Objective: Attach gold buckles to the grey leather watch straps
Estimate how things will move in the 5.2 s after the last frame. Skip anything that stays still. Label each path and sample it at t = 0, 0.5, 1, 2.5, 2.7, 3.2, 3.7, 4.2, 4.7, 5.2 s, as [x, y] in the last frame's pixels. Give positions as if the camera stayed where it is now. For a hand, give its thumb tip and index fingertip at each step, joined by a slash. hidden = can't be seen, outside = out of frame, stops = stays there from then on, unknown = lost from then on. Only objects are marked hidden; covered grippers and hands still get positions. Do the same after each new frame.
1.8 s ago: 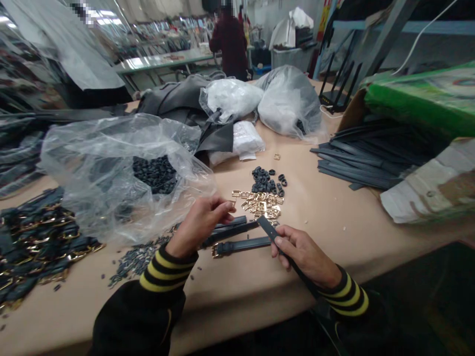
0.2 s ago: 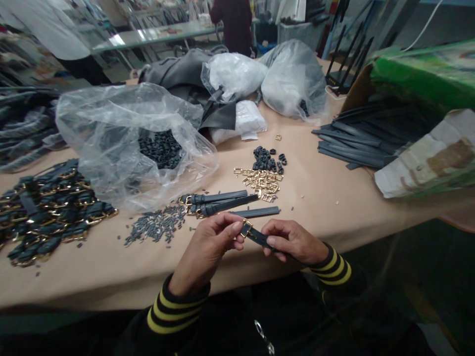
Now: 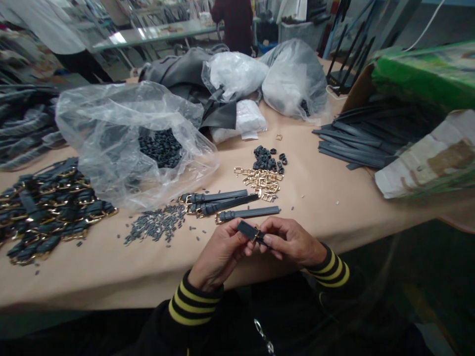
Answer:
grey leather watch strap: [269, 242] [266, 236] [265, 232] [267, 244] [269, 241] [269, 241] [270, 231] [270, 213] [265, 214] [260, 213]
gold buckle: [258, 237] [254, 236] [257, 233] [255, 233] [259, 227] [248, 244] [245, 226] [239, 217] [235, 217] [234, 226]
small grey keeper loop: hidden hidden hidden hidden hidden hidden hidden hidden [282, 172] [264, 220]
left hand: [254, 229]/[253, 232] [256, 228]/[252, 228] [252, 228]/[255, 229] [254, 235]/[255, 231] [254, 238]/[258, 228] [253, 249]/[251, 251] [254, 226]/[248, 232] [251, 213]/[248, 225] [247, 214]/[245, 223] [246, 219]/[245, 226]
right hand: [263, 238]/[261, 238] [259, 237]/[251, 233] [261, 232]/[256, 234] [257, 238]/[264, 235] [259, 232]/[268, 230] [254, 251]/[259, 244] [257, 231]/[261, 235] [282, 173]/[277, 173] [284, 173]/[284, 174] [265, 219]/[255, 216]

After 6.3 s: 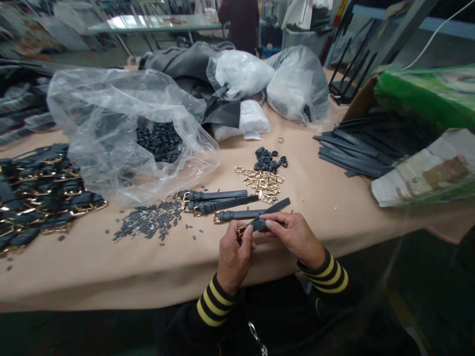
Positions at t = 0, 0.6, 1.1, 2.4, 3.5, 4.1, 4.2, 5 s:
grey leather watch strap: [266, 216] [267, 218] [265, 217] [268, 232] [266, 240] [242, 209] [243, 209] [250, 210]
gold buckle: [240, 232] [243, 233] [242, 236] [238, 238] [247, 237] [234, 227] [232, 225] [217, 213]
grey strap with gold buckle: [244, 215] [244, 215] [244, 215] [244, 215] [244, 215] [232, 199] stops
small grey keeper loop: [261, 225] [265, 227] [259, 227] [258, 235] hidden hidden [228, 211] [232, 211]
left hand: [252, 228]/[250, 233] [254, 229]/[253, 235] [253, 231]/[252, 238] [254, 235]/[252, 240] [257, 233]/[258, 243] [225, 214]/[221, 207] [224, 215]/[220, 205] [244, 222]/[247, 232]
right hand: [263, 223]/[257, 220] [266, 225]/[260, 218] [262, 233]/[260, 226] [276, 230]/[273, 226] [261, 240]/[266, 249] [337, 157]/[336, 155] [337, 156]/[337, 156] [258, 235]/[257, 240]

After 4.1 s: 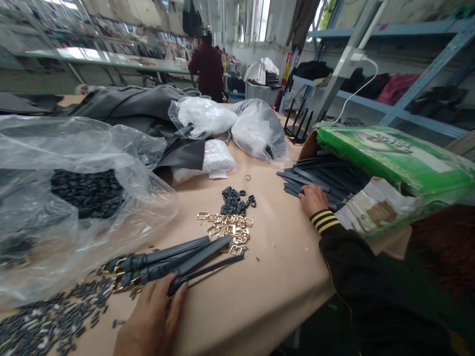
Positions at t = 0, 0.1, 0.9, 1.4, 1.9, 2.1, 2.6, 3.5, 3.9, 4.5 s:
gold buckle: [193, 310] [190, 307] [171, 289] stops
grey leather watch strap: hidden hidden [235, 332] [240, 336] [239, 329] [238, 334] [231, 312] [265, 291] [267, 292] [249, 309]
small grey keeper loop: hidden hidden hidden hidden hidden hidden hidden hidden [218, 241] [216, 298]
left hand: [182, 290]/[178, 277] [181, 291]/[177, 275] [206, 305]/[210, 318] [207, 308]/[209, 301] [203, 316]/[206, 311] [209, 318]/[212, 312] [217, 310]/[221, 303] [230, 207]/[231, 209] [217, 242]/[215, 245] [218, 293]/[214, 300]
right hand: [301, 194]/[300, 192] [301, 193]/[301, 192] [225, 323]/[225, 327] [225, 324]/[224, 328] [223, 329]/[225, 325] [221, 332]/[223, 329] [220, 313]/[216, 314] [248, 264]/[246, 274] [246, 275]/[245, 284] [236, 309]/[237, 323]

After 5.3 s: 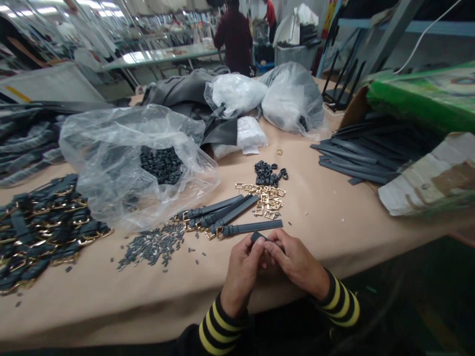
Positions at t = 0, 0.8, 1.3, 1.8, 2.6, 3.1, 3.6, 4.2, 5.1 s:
grey leather watch strap: [273, 247] [283, 231] [292, 259] [290, 262] [284, 271] [278, 267] [277, 259] [276, 260] [272, 260]
gold buckle: hidden hidden [262, 232] [260, 247] [250, 246] [268, 261] [262, 261] [263, 259] [262, 257]
left hand: [267, 239]/[268, 250] [240, 187]/[241, 187] [261, 235]/[264, 239] [255, 246]/[261, 246] [249, 246]/[252, 245] [264, 253]/[258, 255] [260, 258]/[264, 256] [262, 258]/[258, 259] [261, 254]/[259, 252]
right hand: [265, 243]/[267, 249] [273, 221]/[275, 232] [271, 231]/[265, 235] [265, 251]/[268, 257] [270, 262]/[266, 266] [268, 263]/[269, 263] [265, 262]/[262, 262] [266, 260]/[266, 262] [263, 260]/[271, 256]

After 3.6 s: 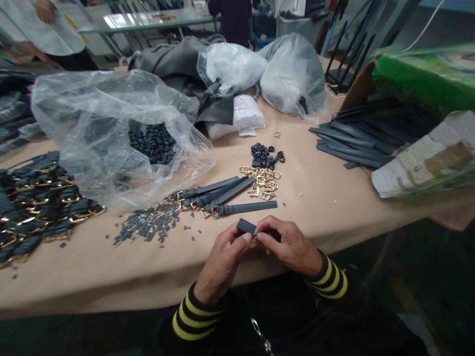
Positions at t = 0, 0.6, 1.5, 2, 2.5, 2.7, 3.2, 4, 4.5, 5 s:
grey leather watch strap: [270, 234] [268, 236] [265, 236] [270, 238] [269, 244] [266, 241] [267, 229] [263, 205] [260, 207] [265, 213]
gold buckle: [255, 236] [256, 235] [255, 233] [255, 238] [240, 240] [239, 235] [241, 227] [234, 214] [235, 226] hidden
small grey keeper loop: hidden hidden hidden hidden hidden hidden hidden [278, 166] [254, 217] [253, 223]
left hand: [254, 234]/[257, 232] [255, 233]/[252, 235] [255, 231]/[253, 229] [250, 243]/[255, 239] [251, 245]/[245, 246] [251, 240]/[241, 245] [254, 228]/[252, 239] [248, 214]/[246, 223] [248, 220]/[248, 230] [250, 223]/[251, 235]
right hand: [258, 237]/[256, 238] [259, 236]/[260, 238] [257, 236]/[264, 232] [259, 243]/[262, 241] [260, 250]/[260, 251] [259, 250]/[263, 250] [259, 234]/[261, 234] [279, 173]/[278, 174] [258, 219]/[259, 219] [255, 228]/[255, 223]

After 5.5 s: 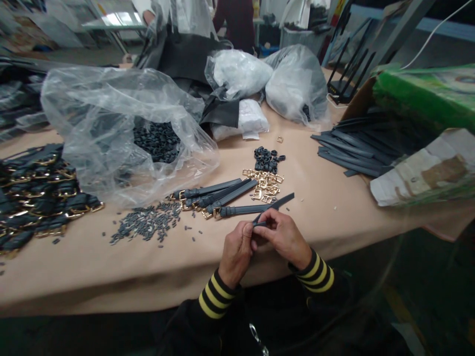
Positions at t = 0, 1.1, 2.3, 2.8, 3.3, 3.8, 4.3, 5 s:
grey leather watch strap: [270, 211] [275, 235] [256, 212] [250, 212] [248, 216] stops
gold buckle: hidden [243, 239] hidden [215, 213] [216, 220] stops
grey leather watch strap: hidden hidden hidden [334, 155] [280, 214] [270, 234] [276, 240] [269, 241]
small grey keeper loop: hidden [273, 236] hidden hidden [228, 218] stops
small grey keeper loop: [255, 224] [261, 237] hidden hidden [222, 218] stops
left hand: [251, 225]/[257, 232] [259, 238]/[255, 245] [235, 220]/[236, 214] [226, 215]/[223, 208] [252, 220]/[254, 221] [248, 222]/[251, 234] [248, 224]/[250, 226] [246, 226]/[242, 224]
right hand: [253, 230]/[259, 229] [280, 238]/[281, 243] [276, 189]/[275, 190] [333, 160]/[333, 159] [285, 209]/[283, 208] [265, 233]/[265, 230] [263, 228]/[264, 241] [261, 241]/[261, 242]

